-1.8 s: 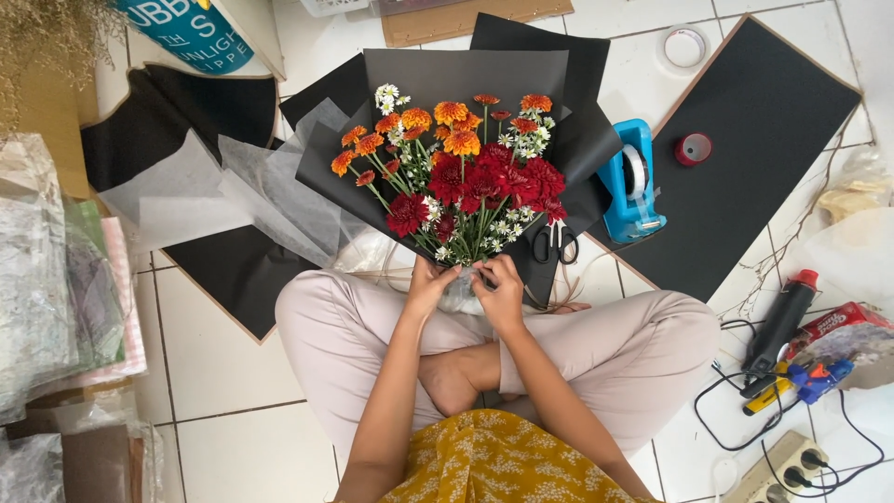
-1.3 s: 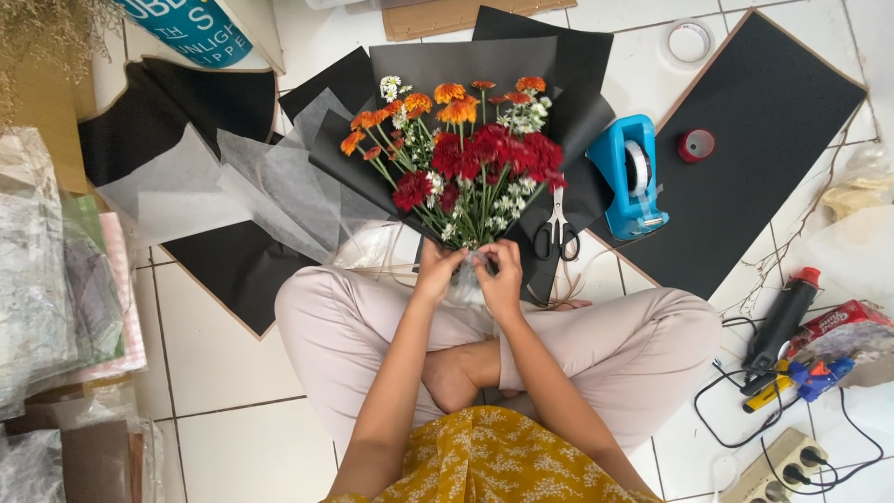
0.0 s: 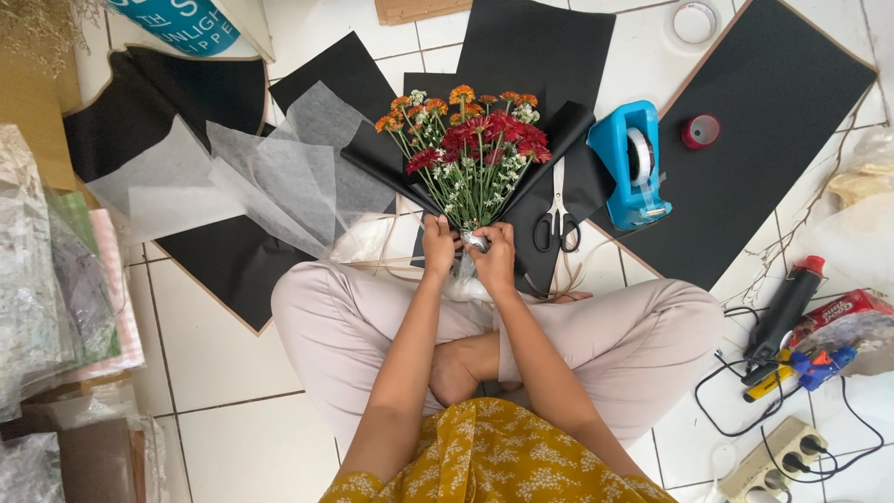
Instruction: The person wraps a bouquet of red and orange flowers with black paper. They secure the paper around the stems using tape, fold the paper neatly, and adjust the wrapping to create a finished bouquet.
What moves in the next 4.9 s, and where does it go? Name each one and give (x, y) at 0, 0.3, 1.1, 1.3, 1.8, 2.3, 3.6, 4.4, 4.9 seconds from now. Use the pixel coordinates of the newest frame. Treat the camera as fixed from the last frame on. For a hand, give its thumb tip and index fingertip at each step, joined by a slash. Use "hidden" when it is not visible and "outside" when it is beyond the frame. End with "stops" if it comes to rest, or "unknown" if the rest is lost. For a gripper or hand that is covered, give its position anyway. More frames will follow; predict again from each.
bouquet of red and orange flowers in black paper: (467, 165) (466, 165) (473, 165) (472, 163) (436, 138) (455, 120) (456, 115) (464, 123) (472, 128)
left hand: (438, 216)/(444, 223) (440, 217)/(446, 224) (480, 241)/(457, 218) (479, 241)/(452, 214) (468, 237)/(450, 201) (472, 243)/(461, 194) (461, 242)/(440, 196) (464, 247)/(448, 200) (461, 250)/(444, 201)
right hand: (468, 246)/(478, 236) (468, 248)/(478, 237) (476, 253)/(486, 241) (477, 252)/(484, 236) (469, 240)/(482, 217) (462, 230)/(480, 219) (461, 248)/(463, 202) (463, 214)/(458, 184) (532, 168)/(557, 132)

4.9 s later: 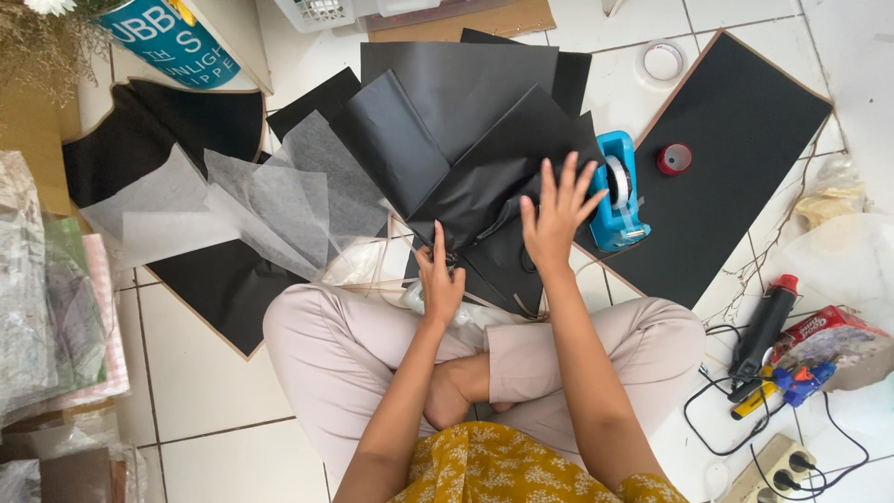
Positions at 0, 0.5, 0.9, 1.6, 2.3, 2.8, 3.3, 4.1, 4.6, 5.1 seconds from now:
bouquet of red and orange flowers in black paper: (464, 156) (473, 155) (474, 157) (472, 155) (474, 156) (475, 157) (479, 156) (483, 160) stops
right hand: (521, 194)/(543, 160) (530, 124)/(547, 83) (582, 150)/(587, 152) (647, 225)/(652, 217) (639, 239)/(643, 240) (640, 254)/(648, 252) (508, 249)/(506, 241) (466, 254)/(457, 243) (457, 207)/(449, 202) (443, 193)/(458, 150)

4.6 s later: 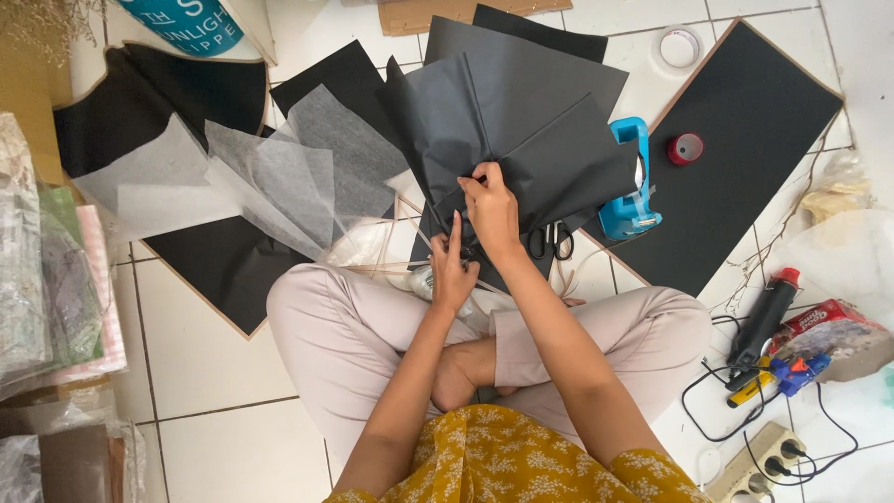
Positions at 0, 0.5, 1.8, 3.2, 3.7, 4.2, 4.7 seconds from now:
bouquet of red and orange flowers in black paper: (500, 142) (501, 145) (490, 139) (473, 144) (473, 136) (451, 157) (456, 154)
left hand: (468, 263)/(456, 215) (468, 263)/(455, 216) (469, 258)/(446, 209) (473, 241)/(469, 223) (477, 227)/(472, 215) (464, 230)/(443, 226) (462, 235)/(454, 231)
right hand: (471, 187)/(463, 182) (456, 173)/(476, 128) (488, 245)/(488, 235) (480, 243)/(488, 236) (479, 234)/(494, 224) (466, 239)/(476, 229) (467, 236)/(475, 226)

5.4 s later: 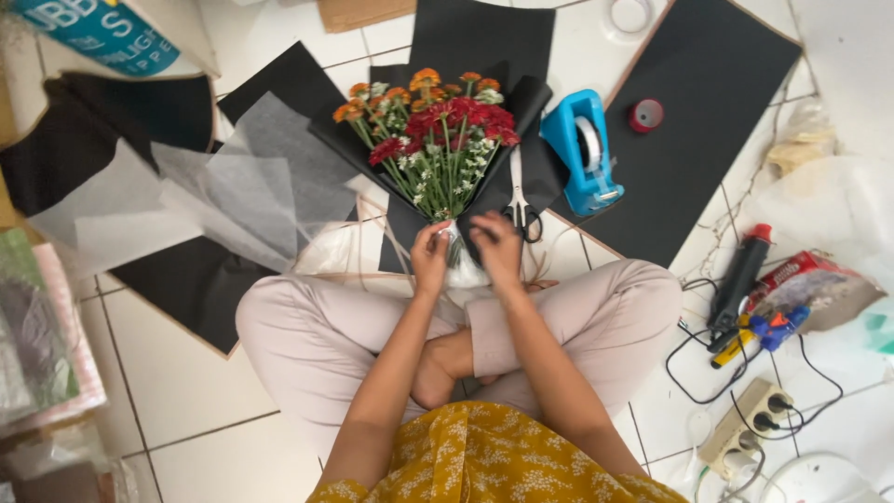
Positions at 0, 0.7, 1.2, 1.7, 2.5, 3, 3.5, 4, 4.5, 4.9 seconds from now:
bouquet of red and orange flowers in black paper: (433, 148) (428, 142) (436, 144) (411, 142) (414, 141) (418, 139) (424, 145) (425, 145) (410, 142) (415, 140)
blue tape dispenser: (583, 152) (583, 152) (580, 153) (560, 140) stops
left hand: (446, 232)/(446, 222) (438, 232)/(436, 226) (443, 235)/(441, 229) (428, 234)/(426, 232) (428, 234)/(425, 231) (427, 233)/(414, 227) (422, 241)/(412, 221) (419, 238)/(416, 234) stops
right hand: (472, 229)/(474, 216) (616, 197)/(627, 186) (610, 215)/(604, 203) (573, 188)/(564, 182) (558, 184)/(560, 180) (471, 245)/(450, 212) (437, 231)/(382, 235) (426, 232)/(379, 238) (434, 233)/(435, 217) (444, 231)/(445, 229)

